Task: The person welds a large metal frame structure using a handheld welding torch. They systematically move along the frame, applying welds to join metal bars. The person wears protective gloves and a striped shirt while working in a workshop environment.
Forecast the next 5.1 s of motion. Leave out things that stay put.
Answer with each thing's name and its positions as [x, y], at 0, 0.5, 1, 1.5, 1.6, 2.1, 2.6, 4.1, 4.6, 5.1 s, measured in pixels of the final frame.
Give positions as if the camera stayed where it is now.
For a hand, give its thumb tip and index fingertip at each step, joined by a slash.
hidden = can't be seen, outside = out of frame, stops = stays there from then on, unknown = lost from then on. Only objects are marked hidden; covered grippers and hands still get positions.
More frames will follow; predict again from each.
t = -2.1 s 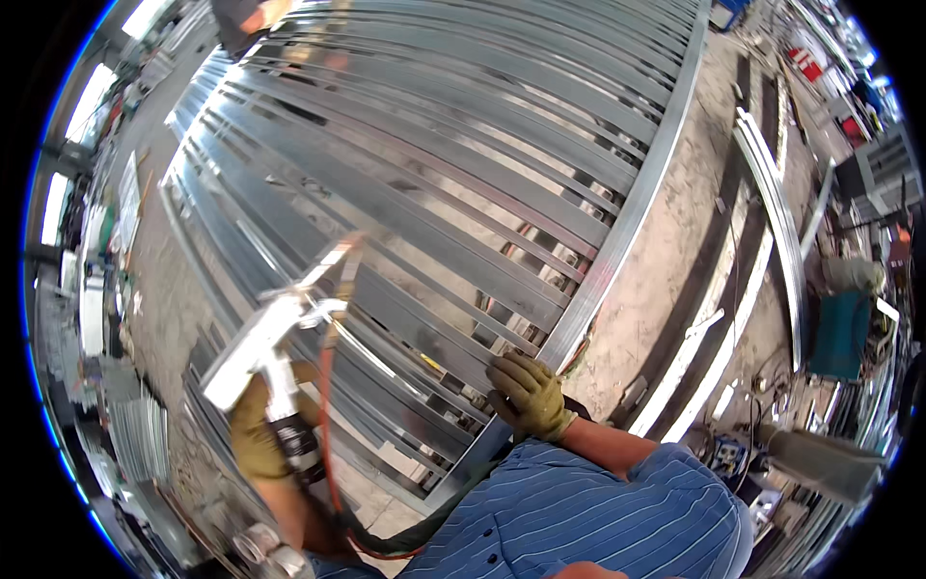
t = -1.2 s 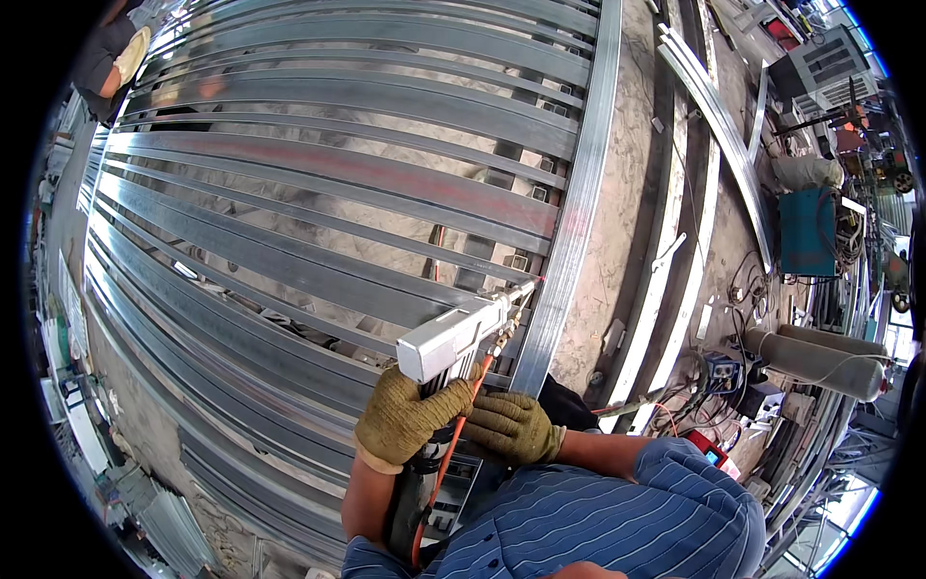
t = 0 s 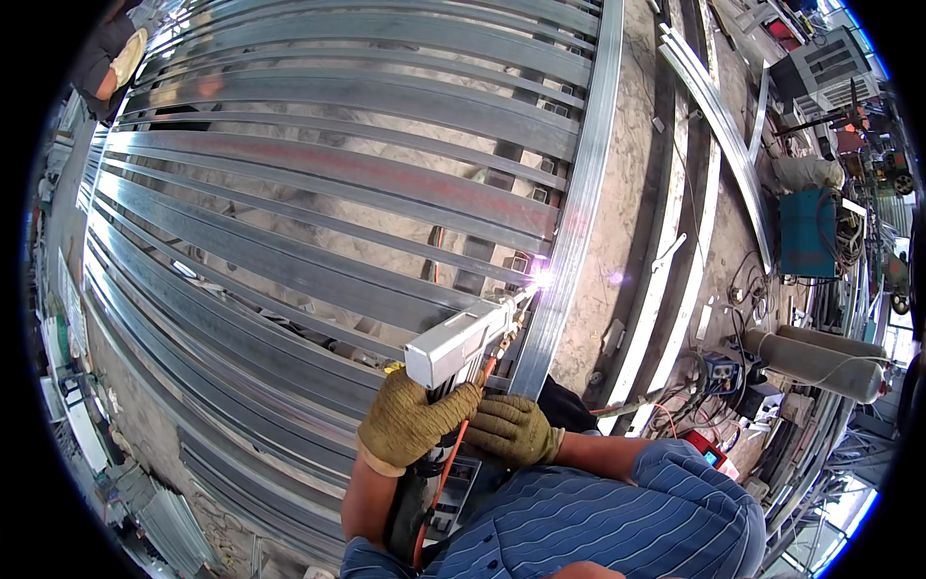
silver handheld welding torch with hose: [459, 346] [459, 348] [459, 352] [458, 357] [460, 358] [422, 394] [399, 401] [305, 388] [426, 385] [447, 378]
left hand: [476, 392]/[473, 364] [477, 394]/[475, 366] [475, 398]/[471, 369] [477, 404]/[470, 373] [476, 407]/[470, 377] [449, 444]/[443, 404] [422, 448]/[414, 407] [311, 437]/[304, 398] [435, 433]/[434, 395] [457, 426]/[460, 396]
right hand: [474, 445]/[462, 429] [475, 445]/[463, 430] [474, 446]/[463, 429] [478, 444]/[462, 430] [476, 444]/[462, 428] [472, 440]/[460, 425] [474, 402]/[472, 368] [510, 371]/[562, 302] [512, 377]/[554, 339] [513, 378]/[548, 346]

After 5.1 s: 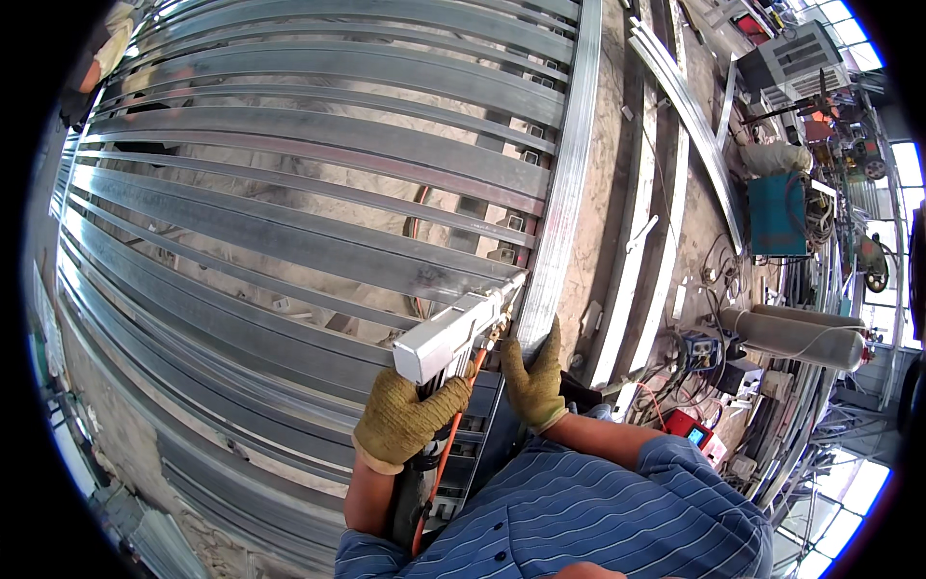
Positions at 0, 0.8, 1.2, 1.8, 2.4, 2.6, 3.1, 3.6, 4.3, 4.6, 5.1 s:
silver handheld welding torch with hose: [450, 337] [459, 342] [459, 344] [455, 351] [453, 358] [453, 360] [453, 366] [452, 371] [451, 378] [452, 381] [451, 387]
left hand: [465, 388]/[465, 357] [477, 394]/[468, 358] [478, 395]/[468, 365] [472, 402]/[464, 366] [475, 409]/[461, 371] [476, 410]/[461, 372] [477, 417]/[462, 379] [475, 420]/[457, 379] [475, 426]/[467, 400] [475, 432]/[475, 415] [471, 437]/[478, 422]

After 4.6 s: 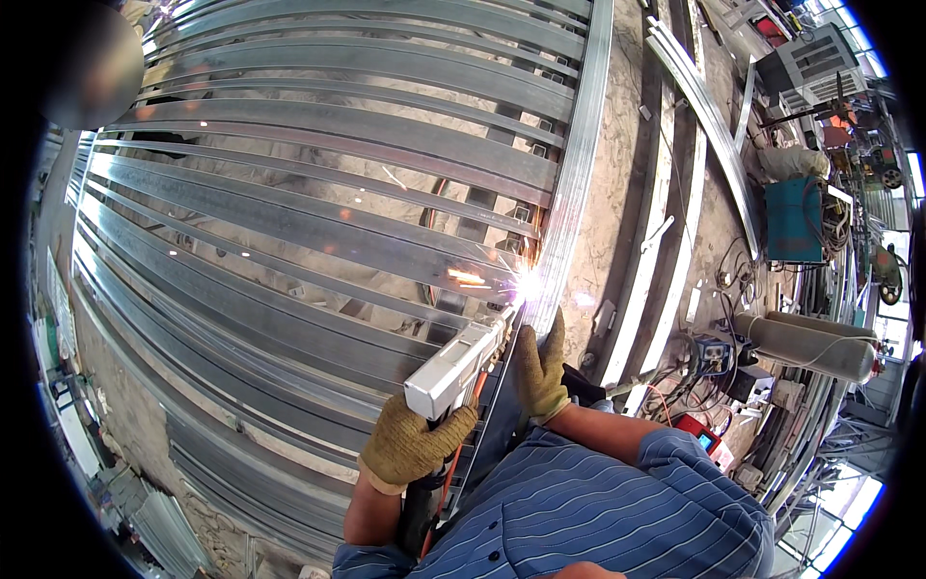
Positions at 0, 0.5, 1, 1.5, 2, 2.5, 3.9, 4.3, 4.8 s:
silver handheld welding torch with hose: [454, 368] [453, 374] [453, 375] [451, 372] [451, 373] [450, 377] [447, 389] [447, 392] [447, 396]
left hand: [474, 420]/[476, 402] [470, 424]/[478, 410] [469, 427]/[478, 412] [469, 424]/[468, 393] [471, 420]/[466, 385] [471, 422]/[466, 387] [470, 434]/[465, 403] stops

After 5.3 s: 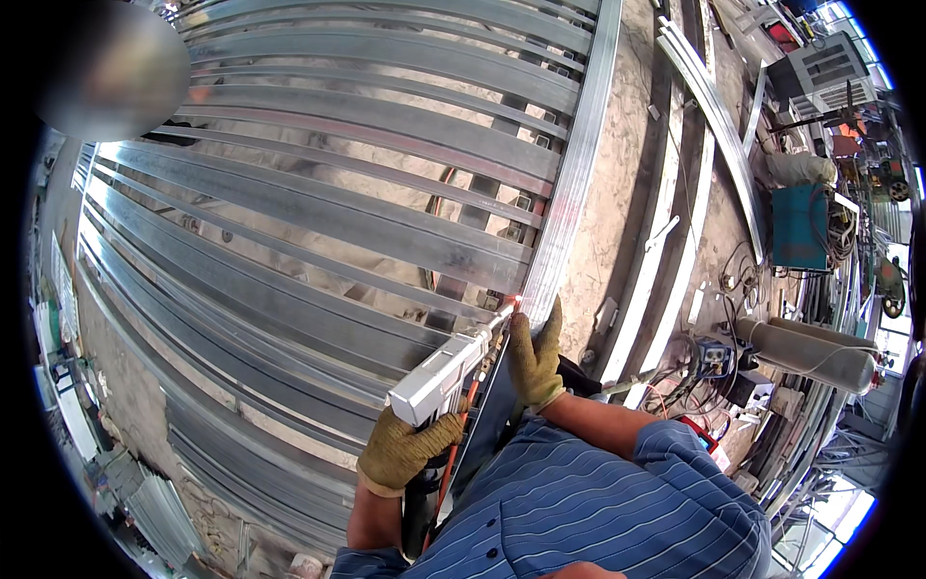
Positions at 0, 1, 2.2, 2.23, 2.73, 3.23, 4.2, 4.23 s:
silver handheld welding torch with hose: [438, 379] [438, 374] [439, 357] [439, 357] [439, 358] [440, 361] [287, 468] [283, 489]
left hand: [459, 423]/[457, 388] [461, 422]/[453, 387] [457, 401]/[455, 370] [457, 401]/[455, 369] [457, 401]/[458, 375] [459, 401]/[460, 375] [338, 519]/[295, 471] [335, 530]/[292, 486]
right hand: [519, 320]/[543, 289] [521, 322]/[545, 289] [520, 322]/[543, 289] [520, 322]/[542, 289] [521, 321]/[540, 290] [520, 319]/[537, 292] [518, 303]/[550, 274] [517, 301]/[550, 272]

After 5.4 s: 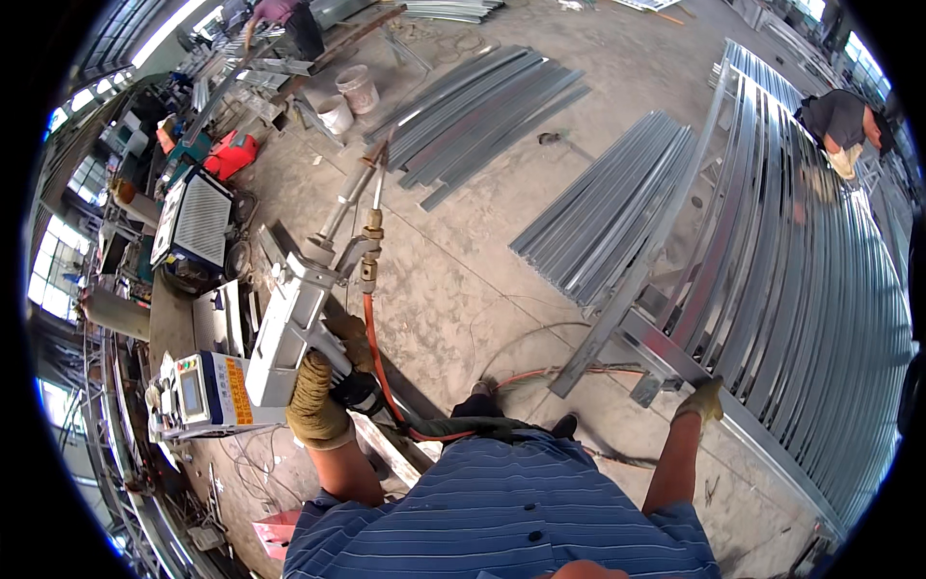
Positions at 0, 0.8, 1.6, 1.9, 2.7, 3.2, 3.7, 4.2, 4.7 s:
silver handheld welding torch with hose: [297, 318] [416, 146] [849, 143] [812, 233] [774, 298] [749, 349] [746, 353] stops
left hand: [311, 356]/[338, 323] [424, 166]/[432, 127] [834, 123]/[831, 163] [807, 222]/[804, 245] [773, 292]/[761, 306] [739, 350]/[740, 358] [737, 355]/[736, 362] stops
right hand: [717, 374]/[713, 410] [711, 381]/[712, 408] [627, 171]/[624, 158] [657, 242]/[646, 240] [711, 413]/[723, 453] [703, 405]/[694, 447] stops

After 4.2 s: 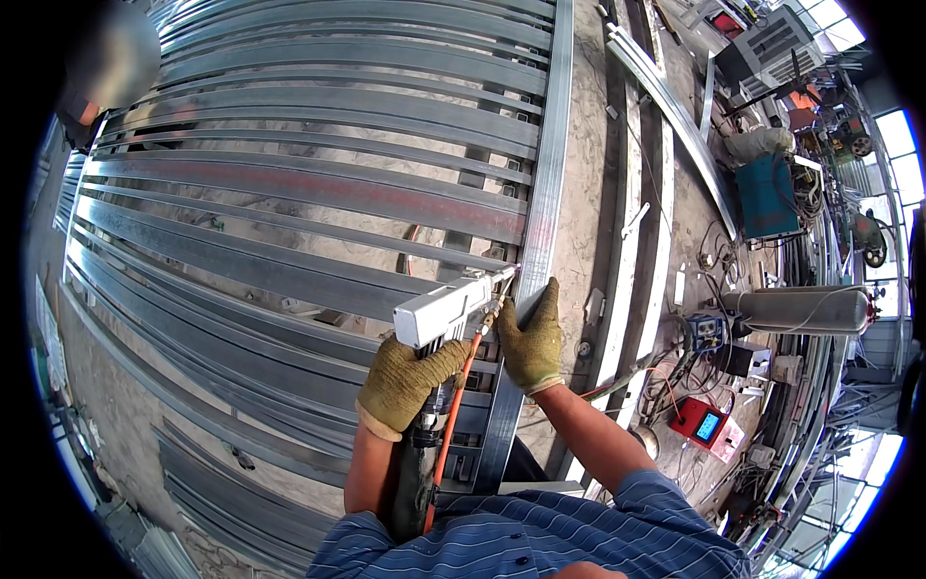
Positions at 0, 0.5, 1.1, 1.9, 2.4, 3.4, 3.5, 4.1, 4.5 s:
silver handheld welding torch with hose: [443, 313] [443, 314] [443, 317] [442, 325] [386, 338] [425, 355] [432, 353] stops
left hand: [462, 352]/[458, 320] [465, 353]/[461, 324] [464, 354]/[461, 330] [468, 366]/[466, 344] [414, 385]/[403, 338] [448, 391]/[446, 364] [452, 392]/[452, 366] stops
right hand: [504, 304]/[552, 281] [504, 303]/[552, 282] [505, 303]/[551, 280] [505, 301]/[553, 279] [488, 334]/[555, 286] [492, 341]/[554, 295] stops

